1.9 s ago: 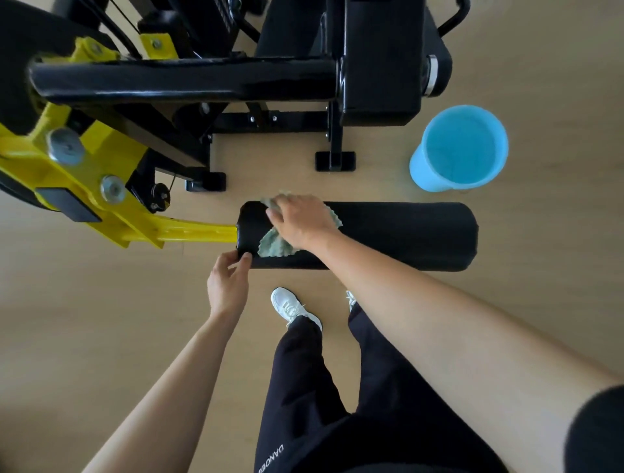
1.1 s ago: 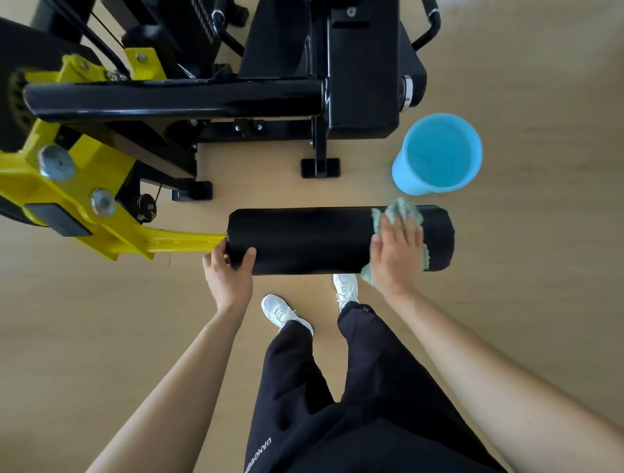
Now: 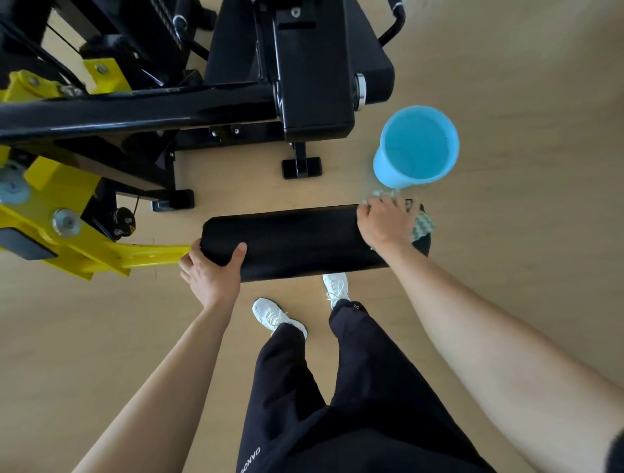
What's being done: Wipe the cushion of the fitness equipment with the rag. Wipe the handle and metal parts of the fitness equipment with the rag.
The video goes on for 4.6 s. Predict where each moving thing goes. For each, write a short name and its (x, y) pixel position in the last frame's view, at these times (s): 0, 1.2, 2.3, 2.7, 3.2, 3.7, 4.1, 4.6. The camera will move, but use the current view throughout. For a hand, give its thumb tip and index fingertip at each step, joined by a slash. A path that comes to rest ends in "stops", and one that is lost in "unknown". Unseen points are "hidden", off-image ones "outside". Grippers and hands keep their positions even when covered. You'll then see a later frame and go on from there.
light green rag: (414, 220) (382, 225) (373, 232) (312, 247) (397, 233) (446, 267) (599, 190) (622, 8)
left hand: (241, 246)/(199, 243) (239, 241)/(199, 237) (240, 262)/(200, 261) (255, 252)/(200, 249) (254, 288)/(207, 272) (449, 254)/(433, 236) (612, 198)/(570, 171) (591, 39)/(602, 39)
right hand: (368, 202)/(371, 205) (400, 203)/(403, 204) (386, 202)/(391, 206) (309, 227)/(311, 208) (404, 240)/(404, 208) (447, 235)/(432, 224) (619, 160)/(597, 128) outside

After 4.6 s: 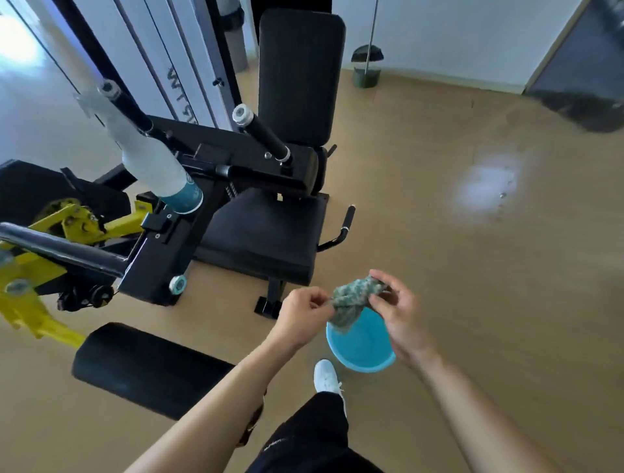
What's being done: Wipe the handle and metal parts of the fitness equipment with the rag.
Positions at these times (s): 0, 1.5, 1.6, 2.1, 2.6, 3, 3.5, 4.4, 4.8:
light green rag: (353, 298) (255, 133) (271, 145) (247, 124) (270, 143) (282, 152) (279, 149) (323, 165) (388, 199)
left hand: (329, 310)/(333, 313) (253, 139)/(245, 129) (265, 154)/(263, 143) (245, 132)/(221, 121) (269, 148)/(266, 139) (283, 158)/(284, 150) (278, 156)/(279, 147) (323, 181)/(320, 166) (382, 200)/(386, 189)
right hand: (367, 298)/(367, 275) (264, 121)/(240, 102) (276, 131)/(255, 123) (256, 119)/(240, 108) (279, 143)/(260, 124) (293, 153)/(275, 140) (290, 151)/(272, 136) (337, 172)/(325, 164) (390, 199)/(386, 190)

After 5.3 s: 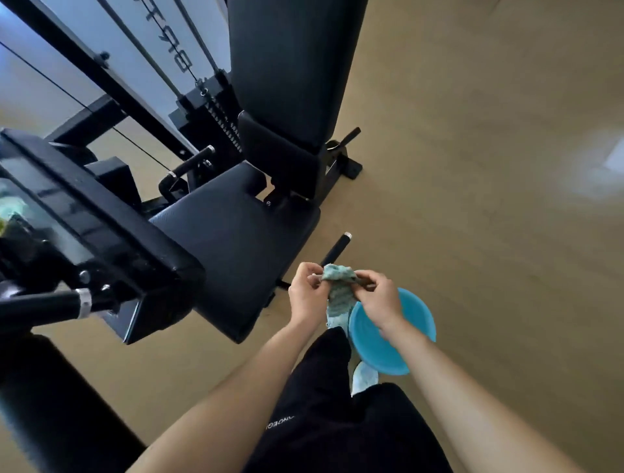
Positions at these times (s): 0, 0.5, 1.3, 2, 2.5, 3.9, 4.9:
light green rag: (338, 291) (324, 268) (346, 241) (328, 260) (341, 254) (326, 267) (314, 262)
left hand: (324, 285)/(325, 277) (313, 262)/(312, 259) (346, 235)/(339, 243) (314, 264)/(310, 262) (346, 234)/(347, 235) (319, 269)/(318, 265) (303, 261)/(308, 260)
right hand: (353, 289)/(348, 277) (333, 273)/(333, 271) (351, 242)/(348, 239) (340, 247)/(336, 252) (354, 241)/(364, 249) (326, 275)/(318, 275) (319, 258)/(312, 256)

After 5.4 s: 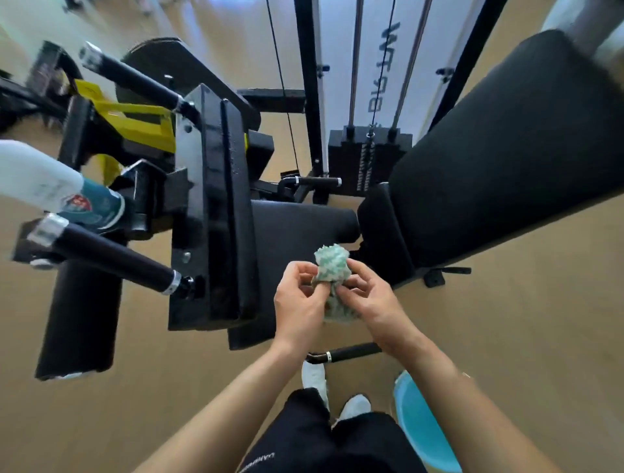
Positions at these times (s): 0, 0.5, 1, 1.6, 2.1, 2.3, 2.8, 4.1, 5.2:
light green rag: (332, 273) (298, 155) (181, 90) (157, 105) (130, 82) (120, 79) (114, 73) (176, 122) (173, 117)
left hand: (330, 274)/(322, 276) (292, 149)/(288, 152) (175, 89)/(168, 97) (164, 118)/(137, 122) (132, 86)/(117, 68) (121, 83)/(123, 76) (114, 76)/(122, 74) (85, 66)/(83, 58) (85, 59)/(87, 63)
right hand: (333, 287)/(332, 264) (304, 159)/(299, 149) (206, 72)/(185, 67) (178, 98)/(170, 98) (144, 73)/(92, 48) (138, 70)/(94, 59) (126, 67)/(87, 54) (147, 114)/(149, 98) (146, 117)/(144, 102)

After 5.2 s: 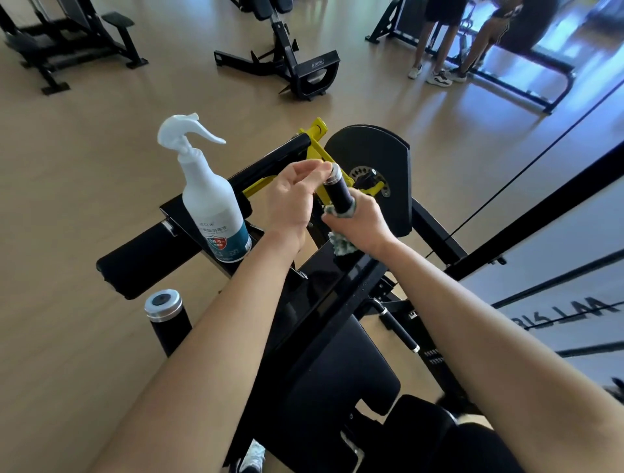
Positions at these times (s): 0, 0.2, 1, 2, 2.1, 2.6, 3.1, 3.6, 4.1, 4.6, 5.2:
light green rag: (340, 234) (340, 225) (338, 223) (355, 232) (371, 243) (390, 405) (313, 436) (267, 432) (331, 340) (294, 360) (269, 389)
left hand: (325, 168)/(324, 168) (328, 173)/(330, 164) (335, 173)/(330, 170) (325, 196)/(323, 169) (323, 208)/(322, 184) (377, 402)/(363, 372) (277, 430)/(298, 429) (248, 470)/(248, 449) (233, 462)/(247, 444) (200, 452)/(240, 437) (193, 431)/(166, 397)
right hand: (323, 218)/(333, 208) (328, 230)/(335, 203) (321, 193)/(323, 188) (362, 232)/(353, 201) (379, 238)/(364, 214) (403, 399)/(386, 372) (345, 423)/(316, 411) (249, 415)/(276, 387) (309, 346)/(344, 331) (302, 335)/(325, 307) (265, 376)/(293, 335)

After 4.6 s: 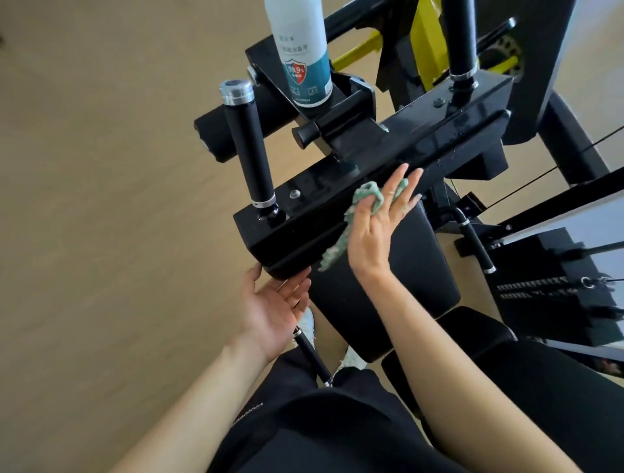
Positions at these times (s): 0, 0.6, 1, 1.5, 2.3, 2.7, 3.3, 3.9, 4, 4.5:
light green rag: (357, 215) (327, 227) (386, 192) (347, 222) (379, 217) (386, 207) (443, 166) (471, 145) (435, 170) (495, 125)
left hand: (263, 265)/(296, 268) (257, 235)/(240, 213) (268, 228)/(246, 204) (268, 231)/(255, 212) (268, 232)/(244, 209) (351, 214)/(368, 184) (399, 164)/(411, 123) stops
right hand: (370, 189)/(401, 168) (326, 214)/(361, 184) (368, 193)/(413, 182) (334, 245)/(353, 227) (361, 220)/(365, 214) (352, 214)/(371, 199) (422, 161)/(449, 161) (452, 136)/(500, 128) (405, 171)/(461, 158) (527, 99)/(479, 109)

